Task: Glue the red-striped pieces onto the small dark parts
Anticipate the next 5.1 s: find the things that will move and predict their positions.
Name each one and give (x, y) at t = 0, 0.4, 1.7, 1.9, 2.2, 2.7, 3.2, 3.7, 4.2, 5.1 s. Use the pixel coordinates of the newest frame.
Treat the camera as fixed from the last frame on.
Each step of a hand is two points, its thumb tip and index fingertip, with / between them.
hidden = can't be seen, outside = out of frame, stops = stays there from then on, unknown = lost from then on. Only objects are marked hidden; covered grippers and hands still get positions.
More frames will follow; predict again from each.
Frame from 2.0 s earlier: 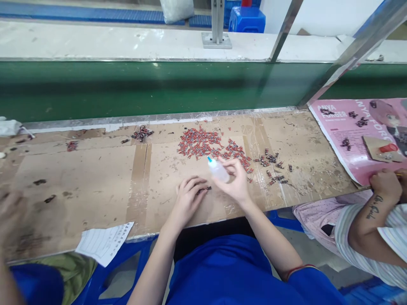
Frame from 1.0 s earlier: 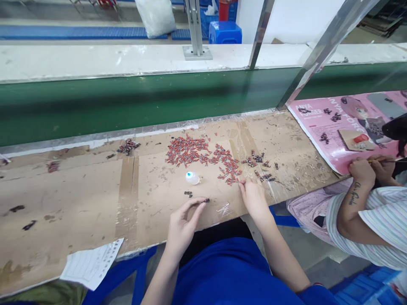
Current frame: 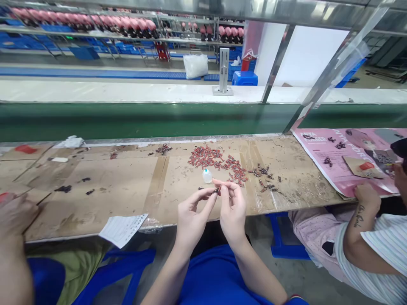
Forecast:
glue bottle with blue nozzle: (207, 175) (207, 175) (207, 175) (207, 175) (207, 175) (207, 175) (231, 174) (227, 179) stops
small dark part: (217, 191) (218, 199) (215, 202) (212, 199) (243, 184) hidden hidden hidden hidden hidden
small dark part: (200, 188) (200, 188) (200, 188) (200, 188) (203, 187) (206, 185) stops
red-striped piece: (219, 189) (220, 197) (218, 202) (213, 198) (241, 183) hidden hidden hidden hidden hidden
left hand: (216, 195)/(216, 190) (217, 204)/(216, 197) (212, 204)/(213, 203) (211, 200)/(211, 200) (202, 190)/(199, 181) (198, 190)/(208, 191) (207, 185)/(211, 185) (206, 187)/(208, 185) stops
right hand: (223, 185)/(219, 185) (222, 197)/(219, 194) (214, 205)/(220, 200) (210, 201)/(218, 194) (241, 186)/(244, 186) (204, 185)/(209, 174) (230, 177)/(233, 175) (225, 180)/(227, 184) stops

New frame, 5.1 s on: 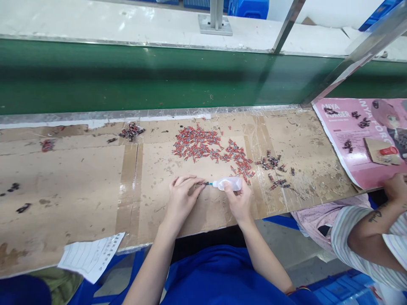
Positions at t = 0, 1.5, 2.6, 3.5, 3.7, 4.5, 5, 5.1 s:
glue bottle with blue nozzle: (228, 184) (205, 183) (205, 183) (205, 183) (205, 183) (227, 182) (229, 188) (230, 189)
small dark part: (206, 184) (214, 200) (214, 197) (225, 194) (274, 176) hidden hidden hidden
small dark part: (197, 199) (197, 199) (197, 199) (197, 199) (197, 199) (200, 190) stops
red-striped piece: hidden (241, 184) (217, 196) (227, 193) (273, 175) hidden hidden hidden
left hand: (202, 185)/(204, 182) (209, 200)/(215, 199) (214, 200)/(214, 191) (222, 204)/(212, 183) (194, 206)/(187, 196) (196, 191)/(201, 190) (199, 194)/(204, 192) (200, 192)/(204, 190)
right hand: (225, 182)/(227, 185) (245, 187)/(242, 186) (221, 197)/(213, 194) (233, 191)/(229, 191) (272, 173)/(270, 171) (223, 186)/(225, 178) (226, 186)/(227, 184) (227, 186)/(228, 185)

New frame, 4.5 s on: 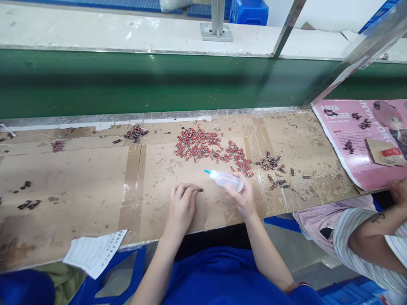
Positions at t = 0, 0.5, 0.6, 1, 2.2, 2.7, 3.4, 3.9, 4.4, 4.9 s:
glue bottle with blue nozzle: (226, 180) (228, 187) (229, 188) (225, 188) (224, 187) (225, 177) (203, 183) stops
small dark part: (200, 190) (201, 191) (202, 190) (201, 191) (202, 191) (197, 191) (201, 210) (220, 202) (220, 203) (218, 204)
red-striped piece: hidden hidden hidden hidden hidden hidden (239, 185) (225, 200) (222, 201) (221, 204)
left hand: (196, 191)/(201, 190) (199, 193)/(204, 191) (200, 192)/(204, 190) (198, 193)/(203, 188) (198, 192)/(201, 189) (194, 192)/(196, 189) (199, 213)/(199, 208) (218, 205)/(221, 201) (221, 206)/(220, 202) (221, 205)/(217, 199)
right hand: (223, 185)/(225, 178) (225, 185)/(226, 183) (227, 185)/(228, 185) (221, 186)/(224, 188) (221, 185)/(224, 189) (221, 185)/(229, 180) (242, 185)/(239, 187) (227, 202)/(223, 201) (224, 202)/(217, 202) (222, 204)/(217, 201)

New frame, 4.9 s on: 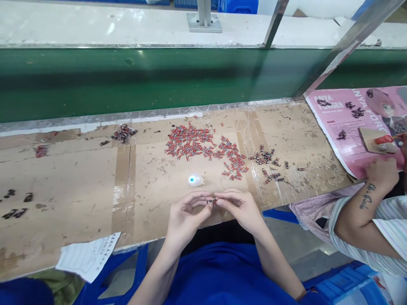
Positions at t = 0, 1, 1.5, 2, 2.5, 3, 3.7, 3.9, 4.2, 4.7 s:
glue bottle with blue nozzle: (196, 180) (196, 180) (198, 180) (239, 181) (218, 186) (215, 184) (215, 184) (215, 185) (215, 184) (207, 189)
small dark part: hidden hidden (173, 183) (177, 184) (181, 185) (195, 186) (195, 186) (195, 186) (195, 187) (165, 191)
small dark part: hidden hidden (167, 189) (179, 203) stops
left hand: (214, 202)/(210, 195) (37, 188)/(43, 195) (176, 184)/(178, 185) (187, 188)/(196, 193) (175, 185)/(182, 177) (190, 187)/(192, 182) (190, 187)/(193, 184) (190, 187)/(193, 184) (191, 187)/(192, 184) (162, 193)/(168, 188)
right hand: (215, 200)/(210, 198) (237, 176)/(239, 164) (196, 186)/(197, 177) (234, 182)/(233, 175) (216, 184)/(215, 186) (211, 182)/(211, 186) (213, 181)/(212, 187) (211, 183)/(212, 187) (212, 182)/(212, 186) (196, 192)/(204, 182)

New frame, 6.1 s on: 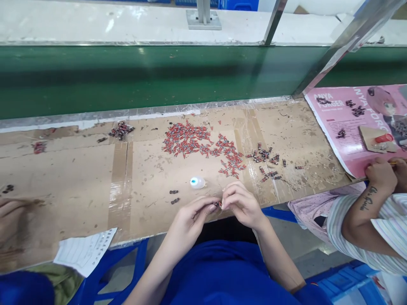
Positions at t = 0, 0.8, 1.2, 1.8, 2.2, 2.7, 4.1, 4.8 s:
glue bottle with blue nozzle: (197, 183) (197, 183) (197, 183) (197, 183) (197, 183) (197, 183) (211, 178) (218, 180)
small dark part: (216, 204) (219, 207) (218, 205) (216, 200) (220, 195) (220, 194) hidden hidden
small dark part: (174, 192) (174, 192) (174, 192) (174, 192) (174, 192) (174, 192) hidden (190, 187)
red-striped piece: (220, 204) (222, 207) (220, 204) (221, 198) (222, 194) (222, 193) hidden hidden
left hand: (216, 204)/(223, 203) (220, 206)/(226, 210) (219, 206)/(224, 205) (220, 203)/(222, 204) (221, 199)/(223, 198) (222, 198)/(221, 196) (182, 188)/(191, 187) (188, 188)/(192, 186)
right hand: (224, 204)/(220, 211) (225, 202)/(222, 210) (226, 199)/(216, 203) (226, 200)/(213, 201) (224, 196)/(221, 197) (225, 196)/(219, 195) (205, 190)/(212, 182) (215, 180)/(215, 177)

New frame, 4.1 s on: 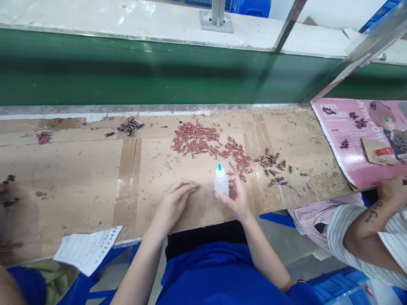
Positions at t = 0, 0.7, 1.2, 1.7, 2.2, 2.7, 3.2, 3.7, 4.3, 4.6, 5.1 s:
glue bottle with blue nozzle: (221, 181) (229, 183) (220, 185) (220, 184) (220, 185) (191, 185) stops
small dark part: hidden (197, 188) (198, 187) (198, 187) (197, 188) (175, 191) (194, 191) (222, 196) (222, 197) (222, 196) (227, 197)
red-striped piece: hidden hidden hidden hidden hidden hidden (236, 180) (229, 191) (222, 195) (222, 195) (226, 196)
left hand: (189, 189)/(198, 188) (196, 189)/(199, 188) (196, 188)/(199, 188) (196, 188)/(199, 188) (196, 188)/(198, 188) (174, 192)/(176, 190) (190, 195)/(190, 192) (218, 198)/(219, 195) (220, 200)/(220, 196) (222, 199)/(220, 195) (226, 200)/(223, 198)
right hand: (215, 193)/(220, 185) (225, 184)/(224, 180) (215, 185)/(217, 188) (215, 184)/(216, 186) (215, 184)/(216, 186) (201, 190)/(208, 179) (239, 179)/(242, 178) (233, 189)/(229, 187) (223, 194)/(222, 196) (224, 196)/(222, 196) (225, 197)/(224, 193)

